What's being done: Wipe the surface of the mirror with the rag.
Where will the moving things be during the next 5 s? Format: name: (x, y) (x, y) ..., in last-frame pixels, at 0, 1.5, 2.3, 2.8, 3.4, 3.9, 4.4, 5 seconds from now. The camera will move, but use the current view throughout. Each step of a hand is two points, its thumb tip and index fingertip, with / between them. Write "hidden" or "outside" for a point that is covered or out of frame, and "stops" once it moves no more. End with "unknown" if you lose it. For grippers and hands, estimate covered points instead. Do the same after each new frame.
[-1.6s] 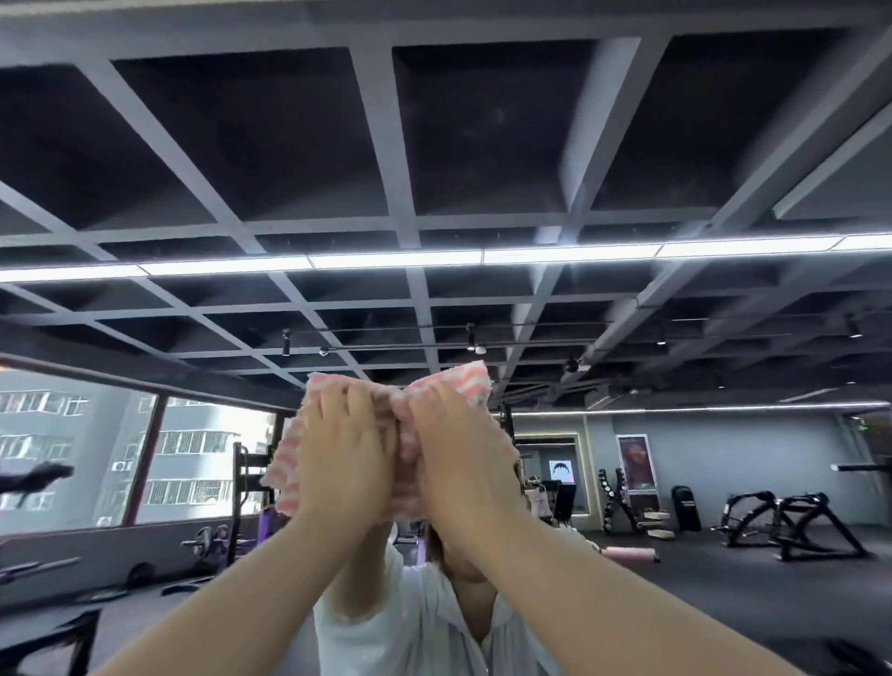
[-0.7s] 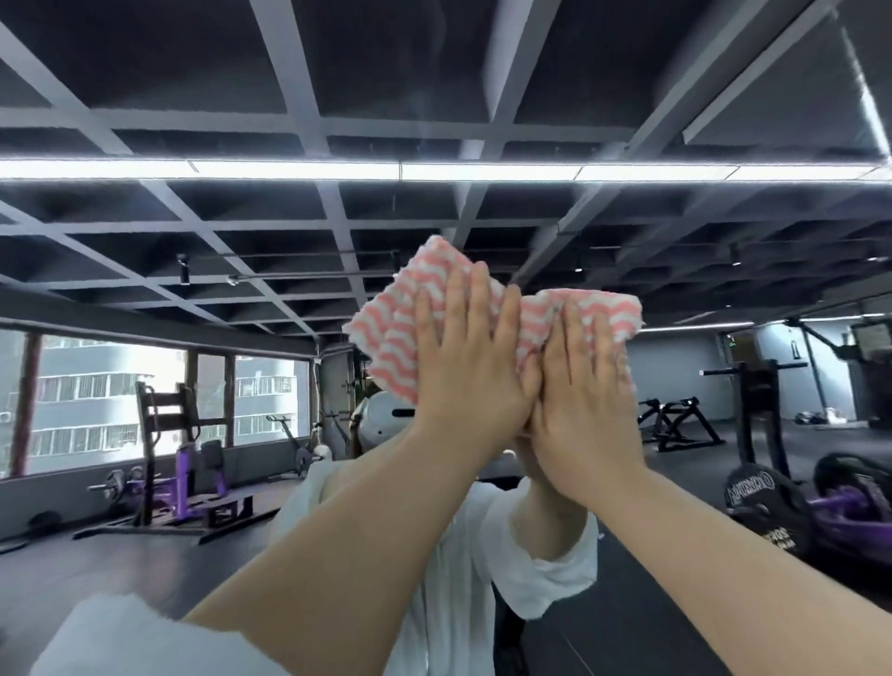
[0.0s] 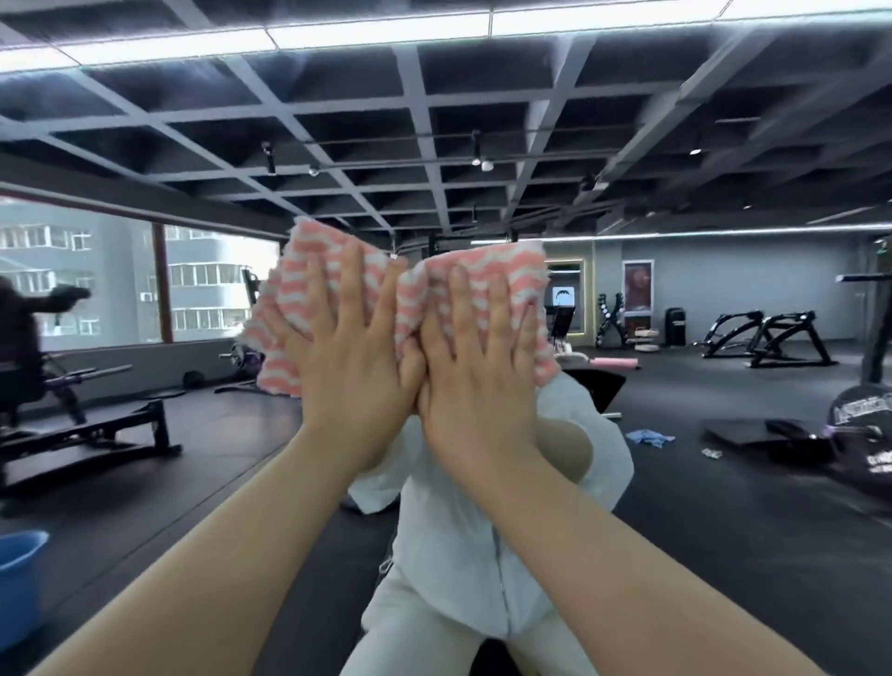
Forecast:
pink and white striped rag: (407, 309) (407, 599) outside outside (598, 507) outside (774, 419) outside
left hand: (404, 324)/(394, 259) (395, 616)/(362, 585) outside outside (571, 590)/(568, 512) outside (754, 461)/(718, 385) outside
right hand: (421, 347)/(431, 281) (443, 644)/(423, 571) outside outside (612, 552)/(644, 476) outside (789, 453)/(807, 365) outside

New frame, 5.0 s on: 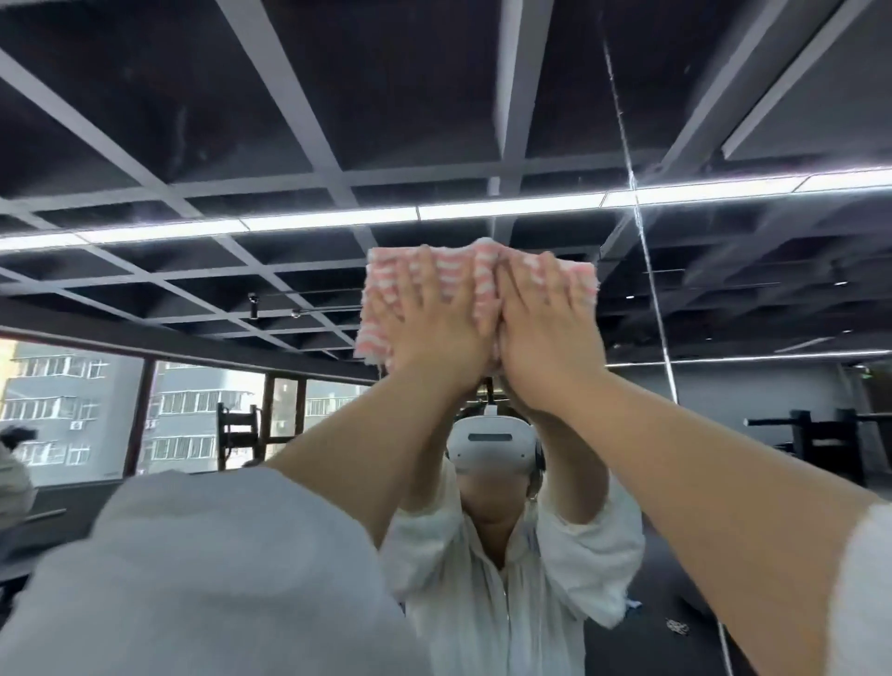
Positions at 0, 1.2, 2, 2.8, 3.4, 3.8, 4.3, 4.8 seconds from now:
pink and white striped rag: (478, 300) (438, 331) (435, 447) (542, 566) outside outside outside outside
left hand: (490, 293)/(466, 244) (443, 325)/(419, 265) (413, 457)/(414, 398) (529, 601)/(514, 519) outside/(254, 656) outside/(302, 659) outside outside
right hand: (492, 318)/(503, 247) (452, 341)/(461, 281) (437, 473)/(471, 415) (541, 605)/(581, 525) outside/(324, 649) outside/(338, 649) outside outside

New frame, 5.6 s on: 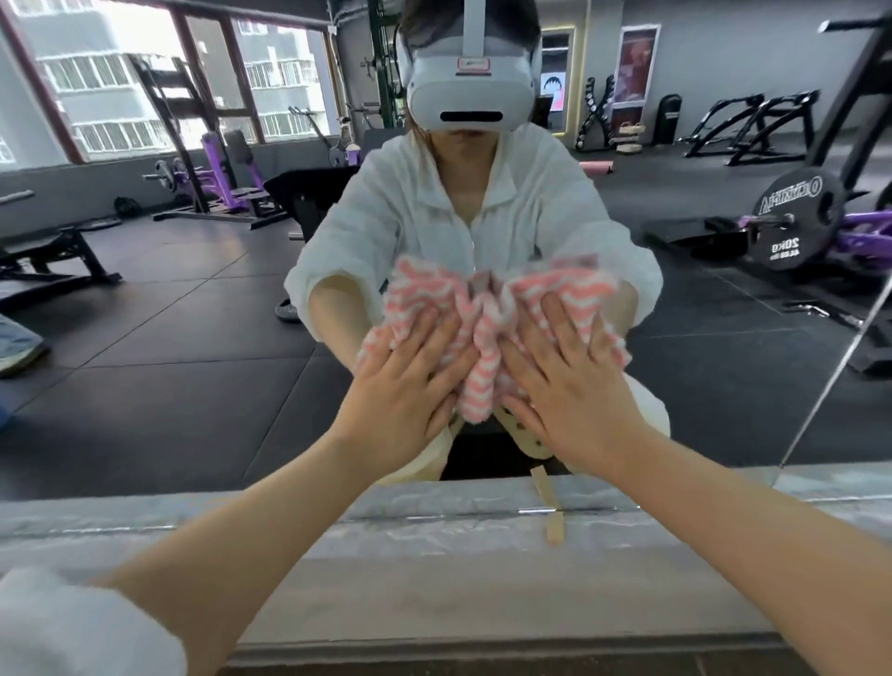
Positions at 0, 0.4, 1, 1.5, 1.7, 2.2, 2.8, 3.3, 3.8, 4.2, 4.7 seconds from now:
pink and white striped rag: (488, 332) (493, 486) outside (548, 415) (540, 472) outside (589, 464) (780, 93) (791, 220) outside (800, 272)
left hand: (459, 382)/(473, 334) (457, 553)/(460, 517) outside (462, 477)/(518, 439) (470, 538)/(520, 495) outside (547, 508)/(577, 475) (714, 184)/(734, 87) (728, 289)/(742, 213) outside (731, 354)/(774, 287)
right hand: (499, 377)/(499, 309) (521, 543)/(524, 500) (629, 13)/outside (590, 477)/(572, 436) (583, 543)/(565, 499) (747, 8)/outside (628, 544)/(622, 513) (802, 149)/(824, 73) (758, 269)/(786, 233) outside (774, 333)/(803, 284)

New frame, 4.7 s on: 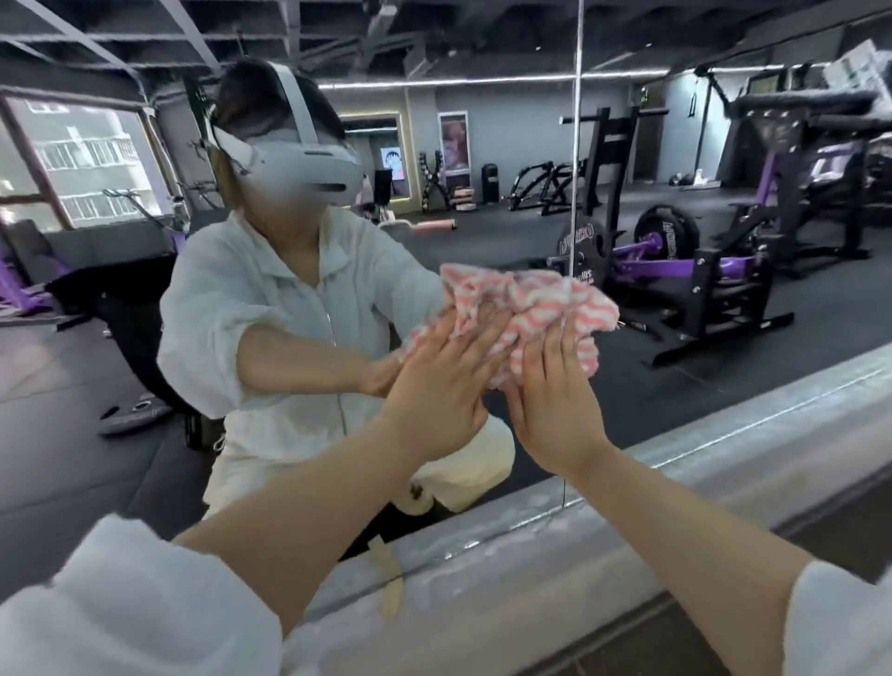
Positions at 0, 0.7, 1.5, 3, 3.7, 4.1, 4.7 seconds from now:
pink and white striped rag: (513, 321) (459, 517) outside hidden hidden hidden hidden
left hand: (478, 396)/(500, 334) (419, 573)/(447, 532) outside unknown
right hand: (510, 371)/(524, 327) (461, 552)/(468, 556) outside unknown

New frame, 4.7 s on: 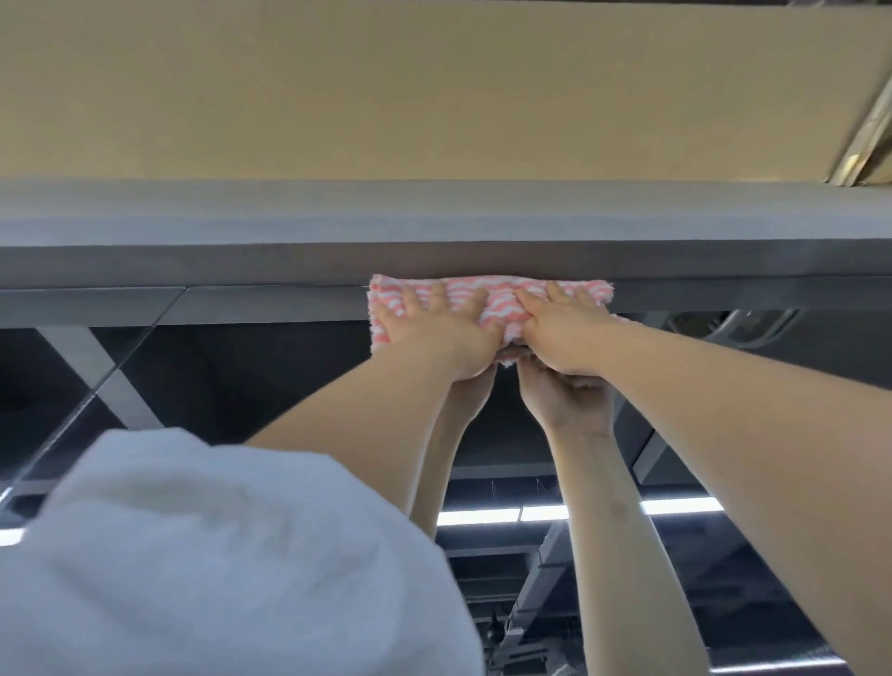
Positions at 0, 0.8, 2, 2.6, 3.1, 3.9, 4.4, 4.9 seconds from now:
pink and white striped rag: (492, 314) (487, 381) (177, 520) (624, 521) (638, 618) outside outside hidden
left hand: (496, 311)/(480, 280) (454, 376)/(449, 329) (145, 545)/(155, 443) (617, 547)/(567, 439) outside/(591, 536) outside outside unknown
right hand: (530, 320)/(520, 280) (494, 392)/(499, 337) (193, 546)/(240, 436) (704, 569)/(647, 434) outside/(653, 549) outside outside unknown

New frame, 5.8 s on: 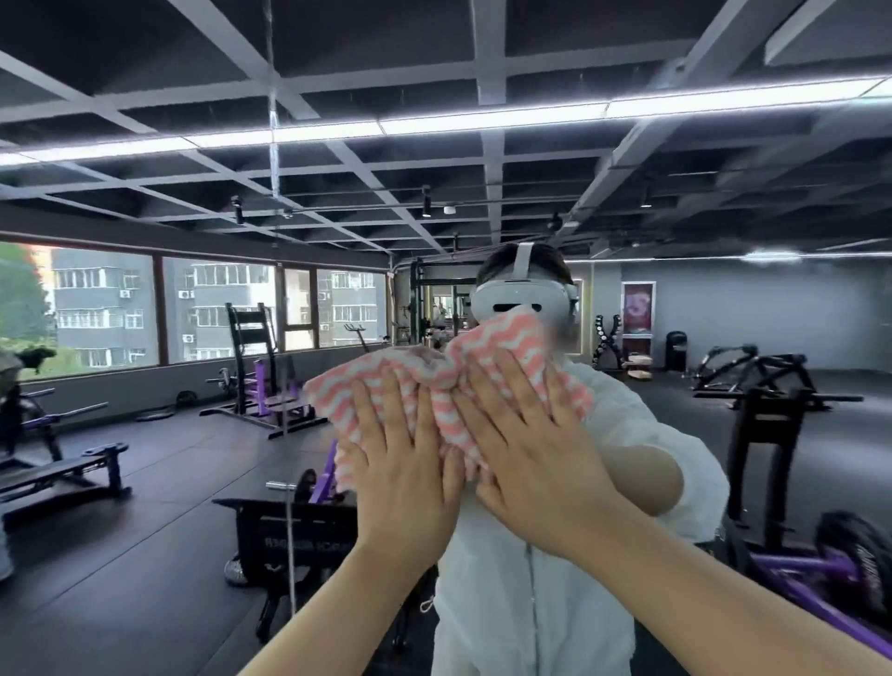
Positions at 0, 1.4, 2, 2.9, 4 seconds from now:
pink and white striped rag: (443, 397) (889, 380) outside outside outside
left hand: (450, 437)/(416, 372) (874, 458)/(862, 374) (883, 249)/(852, 169) outside outside
right hand: (478, 453)/(457, 374) (879, 432)/outside outside outside outside

